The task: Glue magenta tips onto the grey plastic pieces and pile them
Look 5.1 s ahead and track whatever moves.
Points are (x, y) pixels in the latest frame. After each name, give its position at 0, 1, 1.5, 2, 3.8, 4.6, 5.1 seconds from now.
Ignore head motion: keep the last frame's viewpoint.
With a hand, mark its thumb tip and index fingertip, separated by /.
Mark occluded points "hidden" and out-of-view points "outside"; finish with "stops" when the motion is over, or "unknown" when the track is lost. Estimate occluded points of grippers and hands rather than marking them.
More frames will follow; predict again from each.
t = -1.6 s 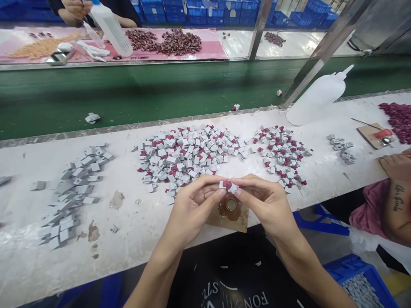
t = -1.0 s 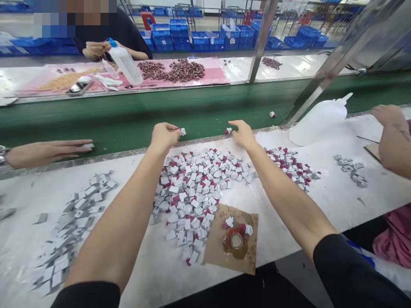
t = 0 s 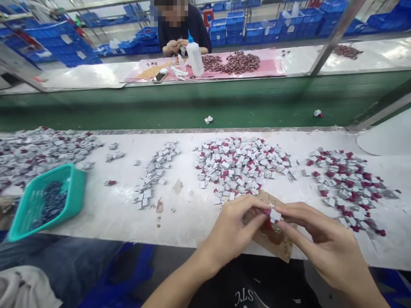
grey piece with magenta tip: (275, 215) (298, 226) (316, 207) (311, 204) (221, 122) stops
grey piece with magenta tip: (317, 113) (317, 113) (317, 113) (317, 113) (301, 231) (296, 224) (315, 213)
small grey plastic piece: hidden (191, 186) (274, 198) (290, 199) hidden hidden hidden
small grey plastic piece: hidden hidden hidden hidden hidden (194, 194) (257, 194)
left hand: (271, 215)/(277, 214) (198, 188)/(190, 185) (282, 204)/(276, 198) (300, 206)/(295, 199) (173, 163)/(171, 163) (197, 196)/(195, 192) (261, 201)/(252, 194)
right hand: (277, 222)/(272, 212) (293, 231)/(287, 225) (307, 208)/(300, 200) (303, 206)/(300, 198) (306, 240)/(300, 234) (293, 231)/(286, 226) (303, 216)/(298, 209)

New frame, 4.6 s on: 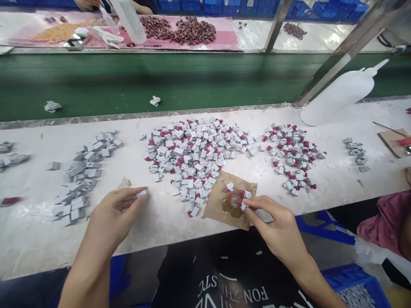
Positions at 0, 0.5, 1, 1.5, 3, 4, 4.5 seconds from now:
grey piece with magenta tip: (245, 202) (254, 189) (248, 176) (222, 100) (161, 100) stops
grey piece with magenta tip: hidden hidden (289, 92) (289, 92) (251, 202) (244, 202) (252, 179)
small grey plastic piece: (143, 193) (210, 180) (236, 175) hidden hidden hidden hidden
small grey plastic piece: hidden hidden hidden hidden hidden (147, 194) (228, 176)
left hand: (147, 195)/(145, 191) (212, 186)/(206, 180) (241, 180)/(239, 175) (218, 102)/(219, 103) (131, 189)/(131, 180) (153, 197)/(145, 195) (234, 182)/(226, 176)
right hand: (247, 207)/(241, 205) (251, 193)/(247, 187) (246, 181)/(243, 175) (266, 118)/(264, 110) (253, 206)/(255, 198) (245, 207)/(240, 205) (255, 183)/(249, 176)

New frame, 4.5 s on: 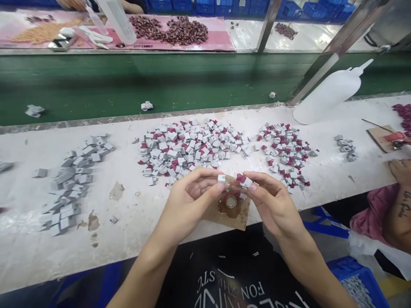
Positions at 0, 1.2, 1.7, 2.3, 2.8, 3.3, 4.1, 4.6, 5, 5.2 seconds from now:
grey piece with magenta tip: (244, 181) (205, 89) (178, 89) (150, 97) stops
grey piece with magenta tip: (272, 95) (250, 93) (244, 163) (259, 191) (246, 201) (245, 203) (242, 199) (243, 182) (236, 179) (212, 122)
small grey plastic piece: hidden hidden hidden hidden (130, 183) (142, 188) (154, 190) (231, 178) (231, 177) hidden
left hand: (227, 184)/(220, 178) (207, 95)/(204, 95) (190, 105)/(185, 98) (90, 175)/(92, 174) (132, 185)/(129, 183) (146, 189)/(140, 187) (164, 194)/(157, 189) (235, 181)/(236, 178) (240, 178)/(239, 176) (215, 124)/(213, 124)
right hand: (248, 184)/(243, 177) (248, 95)/(245, 90) (245, 158)/(249, 154) (263, 196)/(265, 191) (252, 205)/(250, 200) (250, 206)/(245, 201) (244, 200)/(240, 195) (247, 185)/(244, 177) (239, 181)/(236, 173) (246, 121)/(243, 111)

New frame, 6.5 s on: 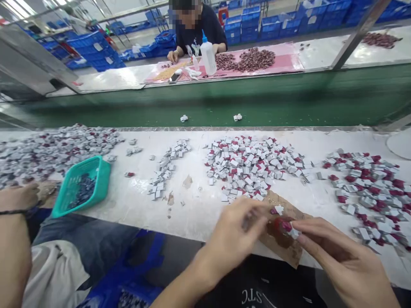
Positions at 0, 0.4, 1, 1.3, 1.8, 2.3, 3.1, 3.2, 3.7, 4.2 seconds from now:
grey piece with magenta tip: (291, 229) (304, 241) (302, 231) (305, 230) (306, 232) (335, 213) (291, 117) (287, 109) (251, 116) (251, 116)
grey piece with magenta tip: hidden hidden (383, 130) (383, 130) (383, 130) (383, 130) (383, 130) (349, 99) (318, 108) (301, 225)
small grey plastic piece: hidden (166, 178) (191, 184) (196, 186) (200, 187) (286, 198) hidden hidden hidden hidden
left hand: (257, 210)/(260, 204) (167, 180)/(170, 179) (195, 186)/(190, 185) (199, 187)/(192, 188) (203, 190)/(198, 186) (298, 207)/(288, 197) (281, 125)/(282, 120) (280, 116)/(279, 113) (298, 135)/(301, 127) (238, 192)/(240, 188)
right hand: (299, 236)/(293, 229) (310, 246)/(306, 242) (304, 238)/(299, 232) (303, 235)/(298, 231) (303, 235)/(298, 231) (309, 210)/(310, 201) (319, 124)/(317, 116) (321, 111)/(322, 105) (300, 130)/(301, 128) (303, 231)/(300, 225)

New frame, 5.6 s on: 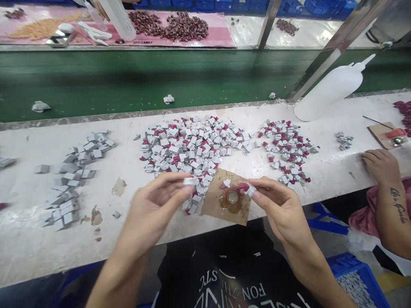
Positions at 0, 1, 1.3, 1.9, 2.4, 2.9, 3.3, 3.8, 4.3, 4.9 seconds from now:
grey piece with magenta tip: (247, 189) (241, 151) (214, 94) (70, 98) stops
grey piece with magenta tip: (272, 96) (272, 96) (251, 94) (242, 102) (235, 200) (238, 202) (232, 197) (235, 195) (234, 181) (238, 181)
small grey plastic piece: (190, 181) (233, 151) hidden hidden hidden hidden hidden hidden hidden hidden
small grey plastic piece: hidden hidden hidden hidden hidden (54, 203) (138, 187) (151, 193) (198, 185) (225, 185)
left hand: (193, 187)/(188, 178) (239, 150)/(238, 152) (213, 93)/(211, 97) (239, 113)/(240, 108) (124, 192)/(121, 187) (59, 202)/(59, 204) (143, 189)/(136, 189) (157, 193)/(152, 190) (201, 189)/(195, 184) (235, 189)/(234, 183)
right hand: (249, 191)/(246, 185) (241, 154)/(237, 146) (250, 94)/(246, 86) (240, 105)/(237, 104) (245, 203)/(242, 197) (245, 204)/(244, 197) (242, 201)/(236, 197) (244, 200)/(240, 196) (239, 185)/(236, 175) (235, 188)/(231, 179)

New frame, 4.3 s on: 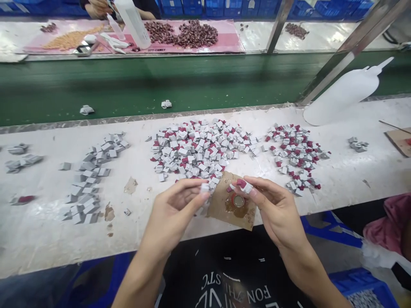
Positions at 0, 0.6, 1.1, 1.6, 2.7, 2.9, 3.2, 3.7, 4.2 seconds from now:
grey piece with magenta tip: (244, 186) (249, 187) (228, 92) (209, 88) (185, 99) stops
grey piece with magenta tip: hidden (293, 90) (293, 90) hidden (243, 194) (243, 198) (245, 197) (265, 177) (261, 171)
small grey plastic piece: (206, 187) (233, 189) hidden hidden hidden hidden hidden hidden hidden
small grey plastic piece: hidden hidden hidden hidden (139, 177) (139, 176) (169, 178) (237, 176) (247, 174)
left hand: (209, 191)/(203, 185) (243, 192)/(242, 187) (227, 93)/(226, 95) (213, 101)/(212, 93) (142, 179)/(137, 178) (142, 180)/(139, 177) (172, 182)/(167, 176) (242, 179)/(238, 174) (254, 178)/(252, 175)
right hand: (247, 189)/(244, 179) (243, 191)/(239, 183) (276, 107)/(274, 97) unknown

